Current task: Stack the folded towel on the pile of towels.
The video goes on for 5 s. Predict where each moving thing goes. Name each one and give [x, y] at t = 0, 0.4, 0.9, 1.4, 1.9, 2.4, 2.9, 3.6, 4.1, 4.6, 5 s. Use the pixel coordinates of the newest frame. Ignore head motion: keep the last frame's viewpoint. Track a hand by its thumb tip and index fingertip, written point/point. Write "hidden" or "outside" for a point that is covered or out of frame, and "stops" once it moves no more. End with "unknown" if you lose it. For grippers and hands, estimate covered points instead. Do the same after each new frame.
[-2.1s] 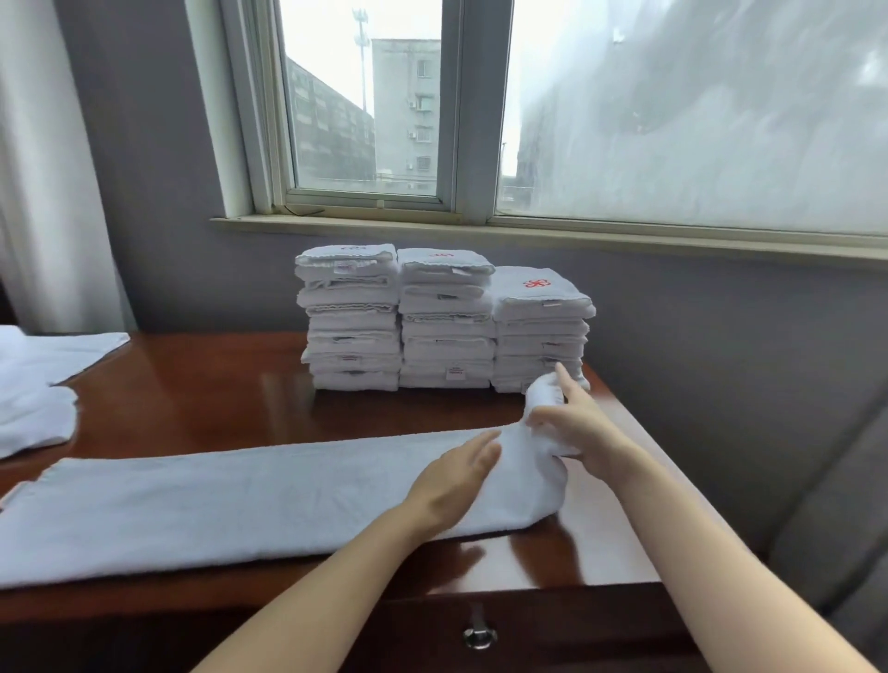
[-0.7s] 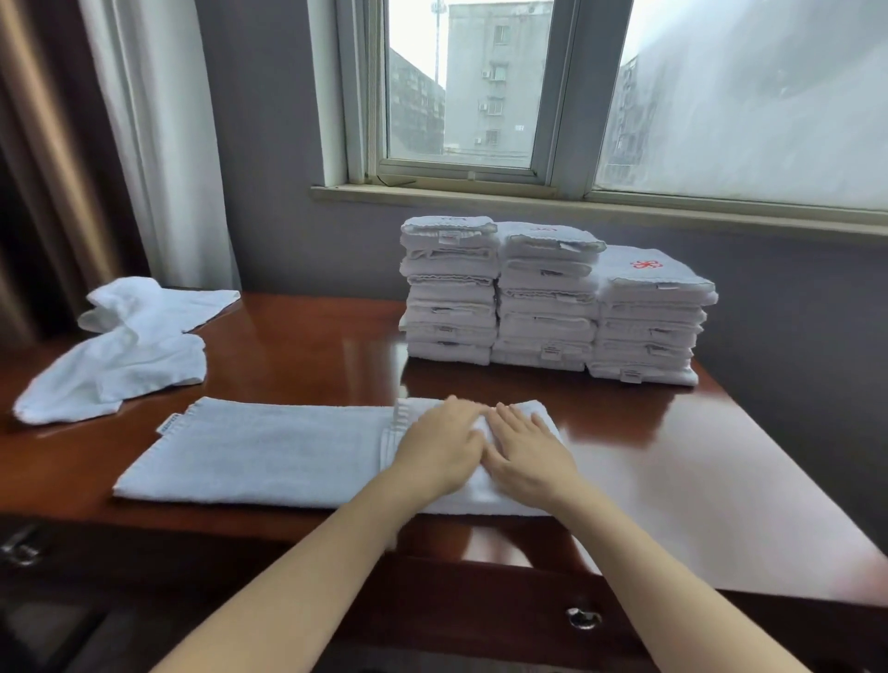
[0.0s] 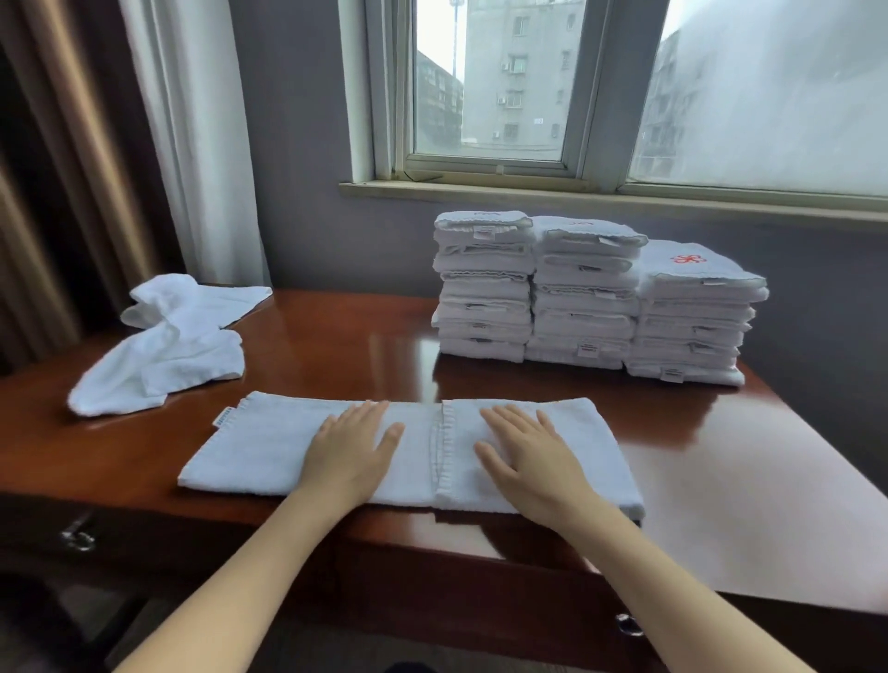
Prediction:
white towel with red flower logo: [413, 452] [413, 452] [402, 451] [426, 445] [490, 437] [542, 450] [538, 456] [539, 476] [529, 490] [530, 497] [586, 433]
left hand: [393, 421]/[383, 398] [268, 430]/[245, 408] [245, 428]/[222, 428] [268, 394]/[239, 358] [453, 341]/[455, 312] [523, 406]/[518, 381] [525, 435]/[505, 397] [491, 446]/[458, 385] [469, 484]/[479, 449] [467, 509]/[471, 439] [501, 458]/[527, 372]
right hand: [480, 439]/[484, 401] [326, 442]/[334, 403] [319, 446]/[325, 414] [317, 412]/[315, 392] [530, 386]/[521, 370] [608, 428]/[600, 396] [561, 420]/[558, 393] [583, 470]/[596, 441] [580, 498]/[581, 432] [592, 517]/[574, 439] [653, 474]/[634, 392]

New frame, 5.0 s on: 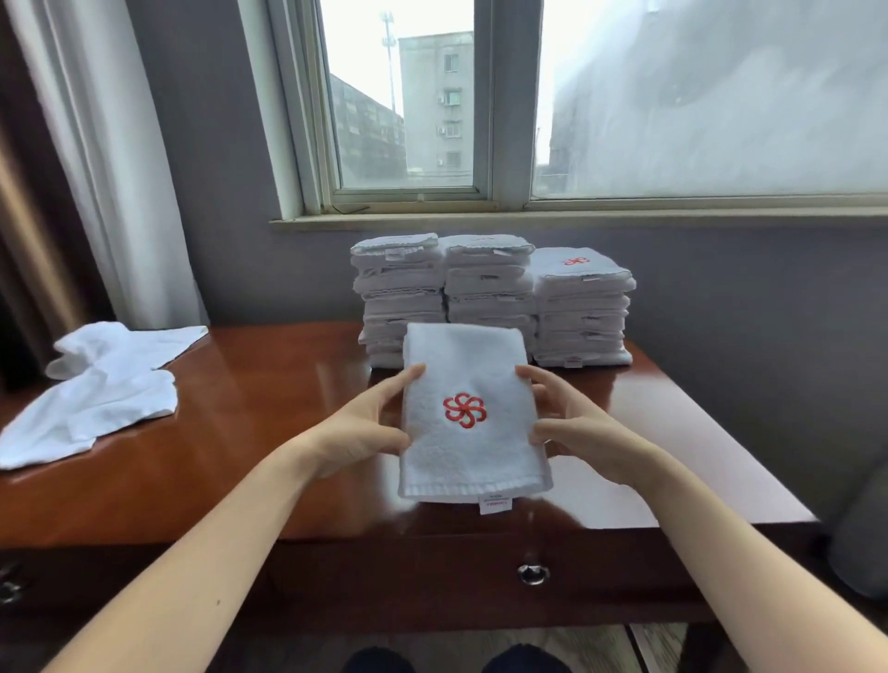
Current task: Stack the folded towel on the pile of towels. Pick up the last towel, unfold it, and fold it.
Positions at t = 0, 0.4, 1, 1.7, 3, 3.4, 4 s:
white towel with red flower logo: [469, 411] [569, 269] [576, 236] [564, 247] stops
white towel with red flower logo: [101, 386] [101, 386] [101, 386] [101, 386] [101, 386] [163, 413] [243, 438]
left hand: [405, 445]/[424, 368] [510, 294]/[530, 230] [540, 243]/[549, 210] [534, 254]/[534, 235] [70, 457]/[67, 427] [100, 452]/[102, 449] [300, 419]/[311, 414]
right hand: [531, 439]/[513, 374] [629, 295]/[618, 239] [624, 250]/[607, 225] [572, 248]/[562, 228] [135, 435]/[120, 404] [154, 431]/[147, 420] [350, 416]/[367, 440]

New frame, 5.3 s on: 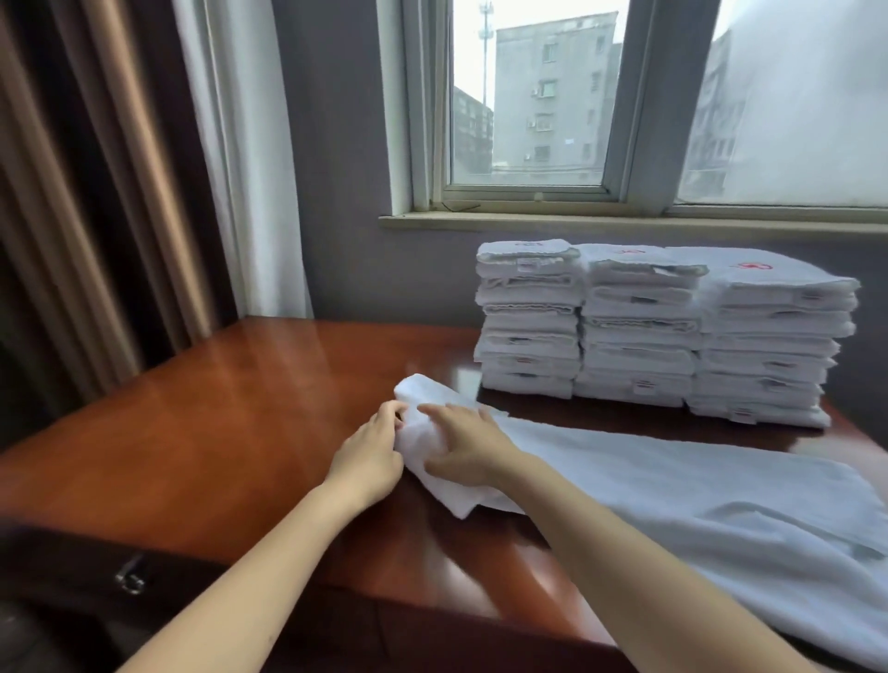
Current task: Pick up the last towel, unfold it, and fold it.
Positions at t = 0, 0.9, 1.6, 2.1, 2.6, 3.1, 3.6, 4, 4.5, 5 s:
white towel with red flower logo: [652, 500] [596, 498] [561, 514] [581, 498] [510, 497] [473, 488] [512, 507] stops
left hand: [385, 454]/[405, 408] [423, 335]/[419, 328] [345, 332]/[354, 323] [333, 399]/[343, 370] [317, 416]/[318, 398] [309, 469]/[312, 440] [389, 435]/[385, 403] [601, 469]/[599, 450] [652, 486]/[638, 461] [638, 538]/[630, 536]
right hand: [431, 456]/[422, 407] [564, 370]/[540, 343] [486, 366]/[482, 355] [416, 444]/[405, 418] [386, 403]/[391, 413] [332, 412]/[339, 431] [464, 430]/[443, 429] [682, 466]/[659, 462] [698, 466]/[705, 496] [710, 492]/[702, 468]

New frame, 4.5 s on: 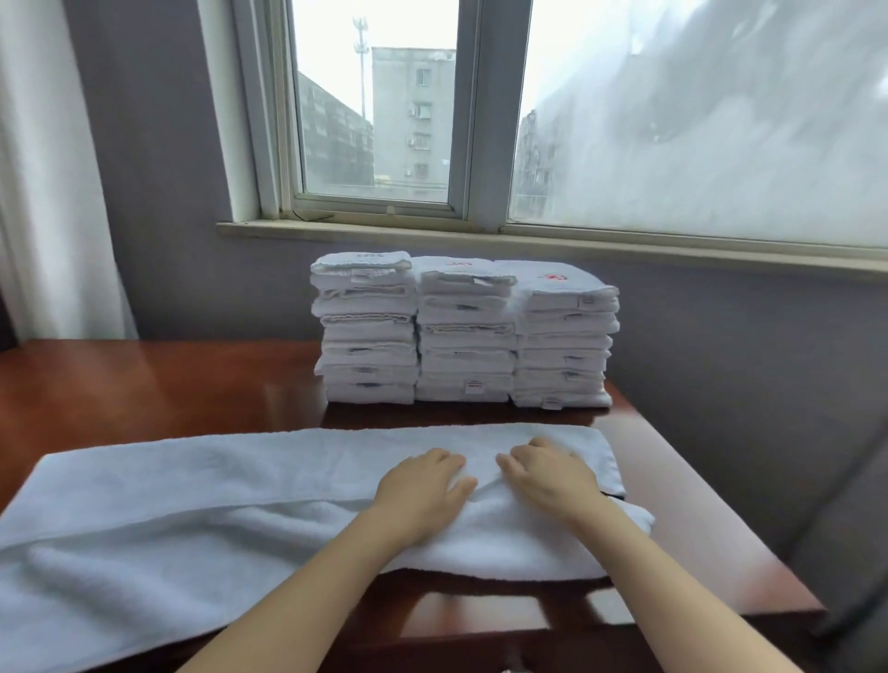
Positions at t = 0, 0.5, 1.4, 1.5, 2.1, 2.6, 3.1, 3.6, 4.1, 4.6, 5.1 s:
white towel with red flower logo: [312, 506] [312, 506] [309, 524] [312, 520] [299, 529] [324, 490] [324, 490] [369, 488] [398, 487] [376, 493] [348, 503]
left hand: [470, 476]/[464, 455] [444, 527]/[439, 527] [345, 546]/[334, 549] [346, 557]/[336, 557] [286, 510]/[278, 506] [314, 412]/[318, 404] [470, 475]/[476, 452] [588, 486]/[578, 476] [584, 406]/[580, 413] [544, 472]/[559, 475] [544, 483]/[547, 458]
right hand: [508, 452]/[516, 477] [514, 474]/[509, 453] [467, 505]/[484, 485] [474, 545]/[483, 491] [502, 551]/[508, 557] [501, 437]/[489, 414] [515, 462]/[505, 457] [629, 488]/[609, 467] [639, 441]/[638, 459] [591, 488]/[572, 454] [577, 484]/[585, 450]

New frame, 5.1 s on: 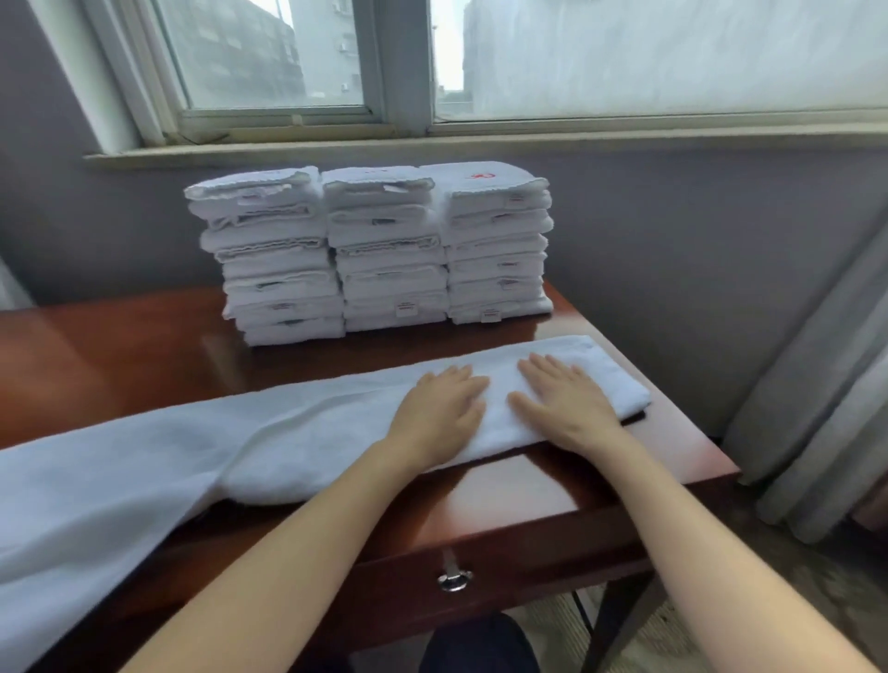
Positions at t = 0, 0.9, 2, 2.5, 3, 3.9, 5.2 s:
white towel with red flower logo: [271, 447] [334, 449] [271, 460] [259, 461] [282, 465] [282, 465] [173, 489]
left hand: [478, 397]/[483, 372] outside/[20, 556] outside outside [310, 434]/[306, 401] [476, 409]/[474, 377] [271, 353]/[322, 365]
right hand: [514, 393]/[523, 358] [104, 598]/[59, 601] [135, 442]/[99, 438] [143, 460]/[127, 452] [358, 415]/[341, 398] [543, 375]/[549, 355] [296, 377]/[345, 315]

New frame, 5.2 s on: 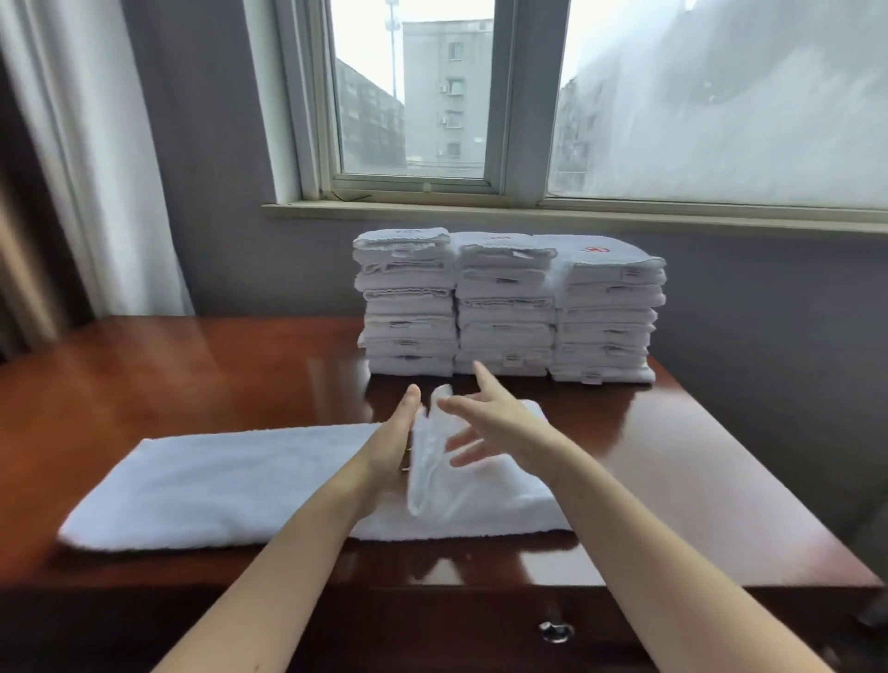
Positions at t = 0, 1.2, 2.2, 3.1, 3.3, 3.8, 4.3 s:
white towel with red flower logo: [333, 483] [330, 474] [330, 474] [374, 478] [388, 460] [465, 465] [446, 473]
left hand: [419, 381]/[448, 399] [437, 458]/[422, 422] [163, 466]/[126, 449] [275, 341]/[272, 333] [350, 318]/[367, 320] [464, 401]/[456, 385] [485, 464]/[462, 414]
right hand: [436, 406]/[473, 358] [483, 452]/[497, 419] [214, 475]/[232, 434] [288, 345]/[271, 371] [399, 391]/[379, 378] [544, 432]/[530, 415] [505, 428]/[490, 414]

